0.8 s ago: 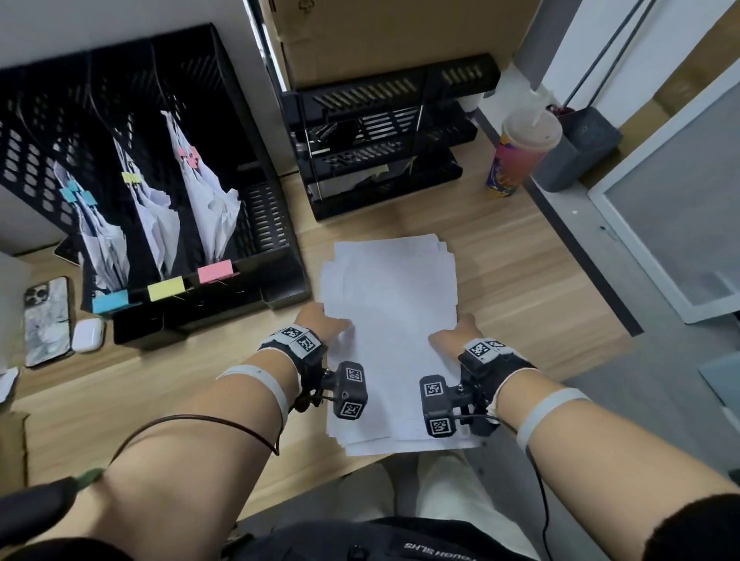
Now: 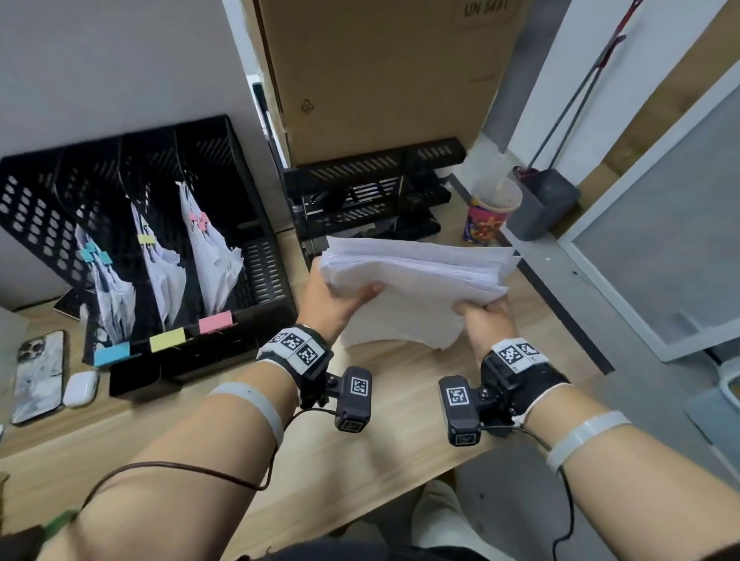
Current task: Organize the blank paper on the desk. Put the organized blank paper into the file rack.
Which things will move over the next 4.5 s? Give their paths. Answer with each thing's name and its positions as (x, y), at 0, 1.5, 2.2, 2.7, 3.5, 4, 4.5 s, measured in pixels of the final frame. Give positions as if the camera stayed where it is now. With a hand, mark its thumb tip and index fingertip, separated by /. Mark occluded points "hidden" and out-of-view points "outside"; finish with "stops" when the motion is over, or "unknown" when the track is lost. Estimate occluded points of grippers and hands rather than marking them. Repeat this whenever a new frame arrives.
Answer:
stack of blank white paper: (413, 291) (416, 269) (389, 263) (327, 229) (213, 198) (233, 212) (211, 211)
left hand: (386, 281)/(369, 256) (381, 259)/(378, 252) (353, 245)/(354, 237) (270, 242)/(258, 217) (175, 253)/(182, 242) (185, 256)/(190, 247) (191, 260)/(199, 244)
right hand: (456, 305)/(469, 278) (465, 215)/(470, 225) (416, 302)/(413, 285) (367, 253)/(368, 256) (258, 233)/(240, 200) (215, 252)/(256, 233) (223, 257)/(239, 184)

